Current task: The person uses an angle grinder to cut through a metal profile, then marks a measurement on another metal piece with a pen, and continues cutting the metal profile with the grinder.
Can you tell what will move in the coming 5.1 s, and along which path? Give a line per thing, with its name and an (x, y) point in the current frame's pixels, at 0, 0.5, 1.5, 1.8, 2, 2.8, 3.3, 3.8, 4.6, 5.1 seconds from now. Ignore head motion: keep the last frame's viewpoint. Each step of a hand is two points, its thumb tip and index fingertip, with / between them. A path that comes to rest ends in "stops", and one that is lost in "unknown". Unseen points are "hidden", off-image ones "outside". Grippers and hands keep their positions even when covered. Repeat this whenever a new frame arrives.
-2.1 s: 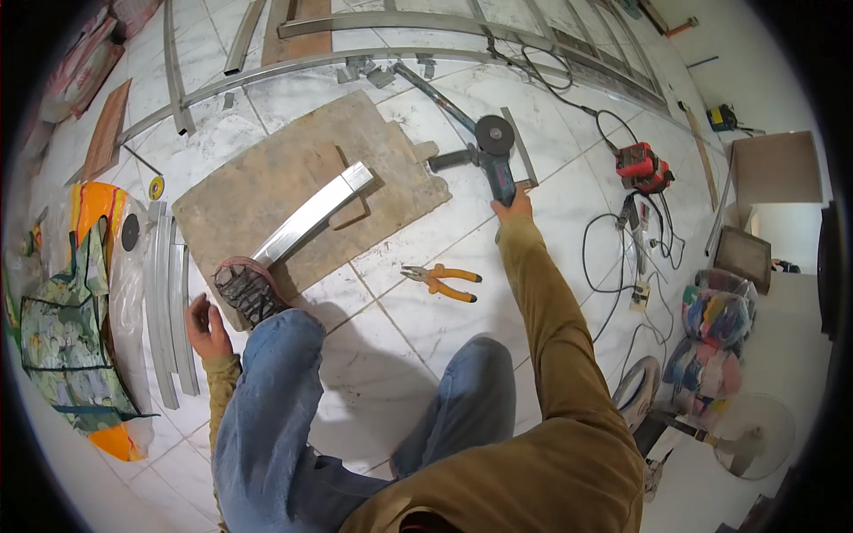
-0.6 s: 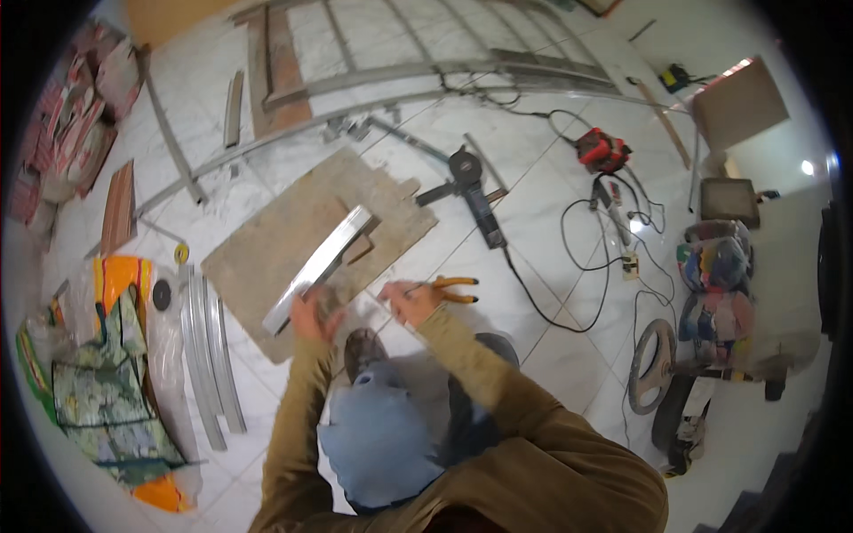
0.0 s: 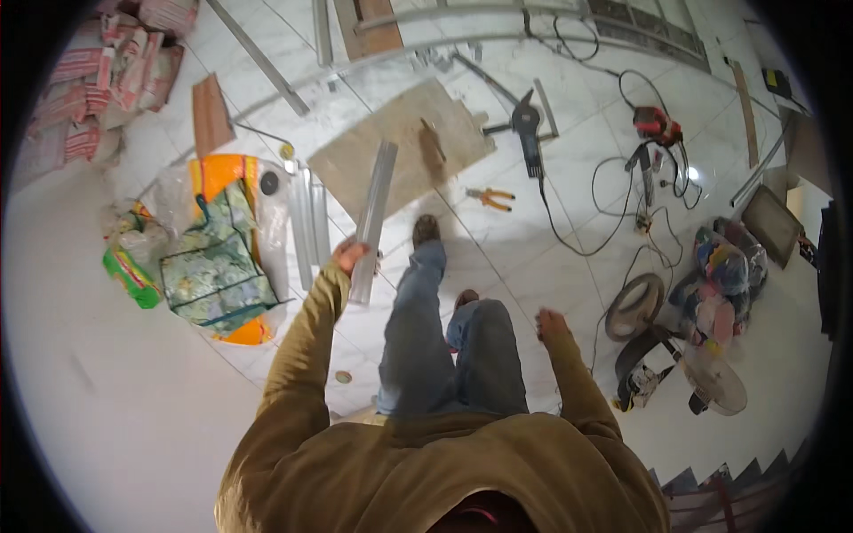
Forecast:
short silver metal profile: (373, 220) (322, 113) hidden hidden hidden hidden hidden hidden hidden hidden
left hand: (367, 252)/(373, 244) (297, 121)/(328, 112) unknown
right hand: (540, 311)/(534, 320) (519, 299)/(510, 305) unknown

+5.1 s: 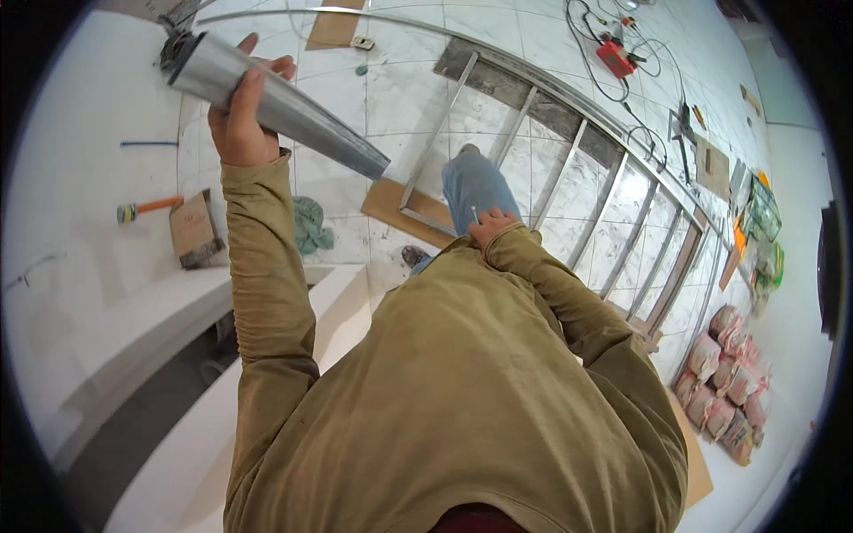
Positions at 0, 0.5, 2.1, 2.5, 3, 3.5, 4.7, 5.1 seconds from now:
short silver metal profile: (283, 108) outside (489, 49) (489, 52) (495, 51) (490, 48) stops
thin blue pen: (476, 216) hidden (524, 52) (503, 57) (503, 58) (503, 57) (501, 58) (495, 57)
left hand: (254, 75)/(251, 49) outside (495, 28)/(496, 29) stops
right hand: (475, 246)/(475, 233) (437, 176)/(441, 182) (522, 55)/(520, 59) (495, 52)/(496, 53) (498, 55)/(497, 56) (497, 50)/(494, 51) (494, 54)/(493, 54) (490, 54)/(489, 54)

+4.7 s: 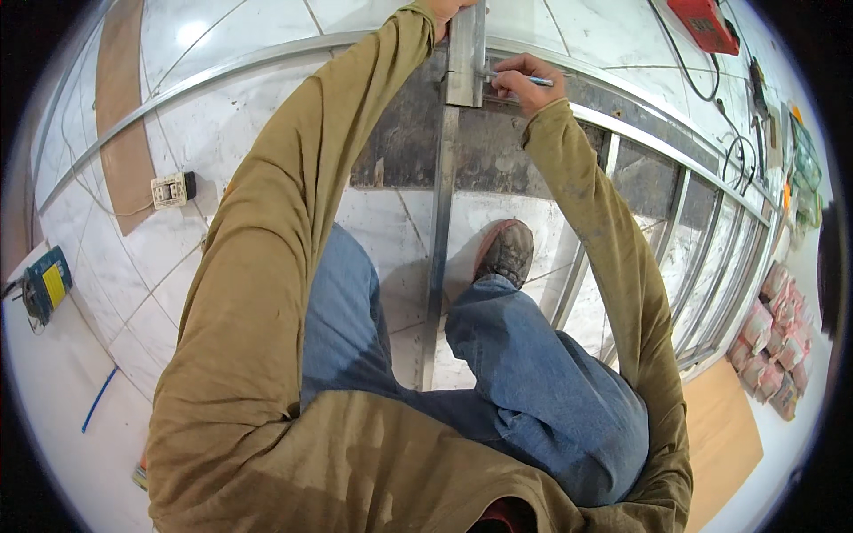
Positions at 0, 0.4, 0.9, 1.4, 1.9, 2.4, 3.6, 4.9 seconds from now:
thin blue pen: (522, 79) (504, 79) (499, 78) (500, 78) (500, 79) (500, 89) (503, 82) (507, 97)
right hand: (498, 70)/(492, 68) (485, 74)/(480, 70) (480, 73)/(475, 71) (475, 74)/(474, 73) (479, 77)/(475, 74) (477, 84)/(475, 86) (479, 76)/(476, 76) (491, 90)/(489, 90)

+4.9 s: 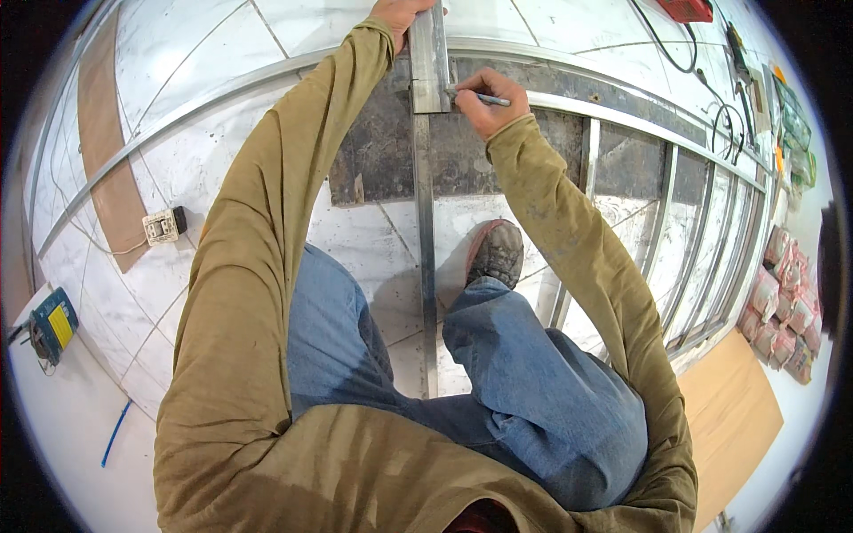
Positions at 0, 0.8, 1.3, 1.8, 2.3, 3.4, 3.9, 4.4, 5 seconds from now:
short silver metal profile: (428, 45) (429, 47) (431, 48) (431, 43) (427, 43) (396, 33) hidden hidden hidden
thin blue pen: (480, 97) (478, 95) (459, 100) (495, 93) (466, 84) (528, 84) hidden hidden (798, 340)
right hand: (462, 92)/(461, 93) (455, 90)/(451, 91) (439, 99)/(439, 96) (472, 81)/(465, 81) (445, 78)/(440, 77) (536, 71)/(521, 67) (546, 498)/(538, 502) (640, 505)/(630, 505) (815, 335)/(812, 329)

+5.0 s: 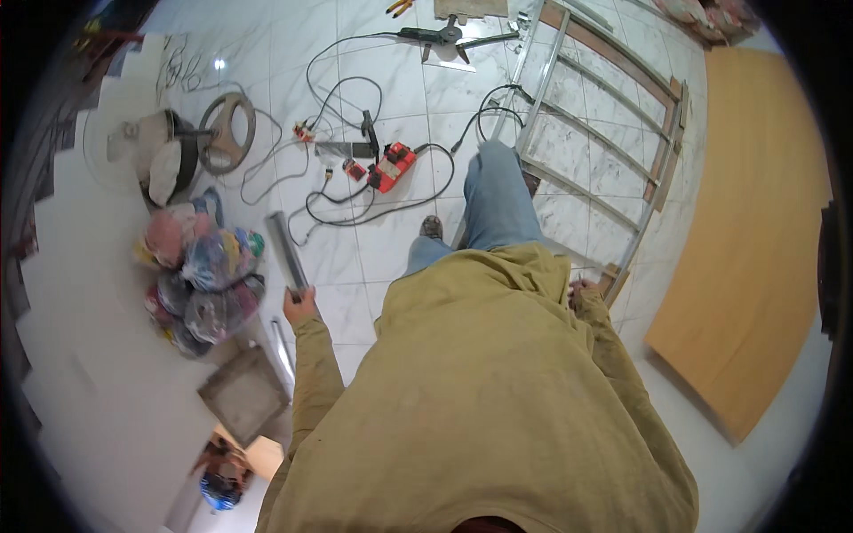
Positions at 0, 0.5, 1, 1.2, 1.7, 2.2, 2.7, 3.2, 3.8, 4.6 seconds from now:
short silver metal profile: (289, 260) outside outside outside outside outside outside outside outside outside
dark angle grinder: (433, 36) (433, 36) (433, 36) (433, 36) (433, 36) (433, 36) (433, 36) (442, 38) (448, 44) outside
thin blue pen: (580, 282) hidden hidden hidden hidden (425, 14) stops
left hand: (317, 285)/(304, 283) outside outside outside outside outside outside outside outside outside
right hand: (577, 284)/(572, 284) (508, 79)/(503, 77) outside outside outside outside outside/(446, 4) (415, 30)/(421, 37) (428, 35)/(430, 46) outside

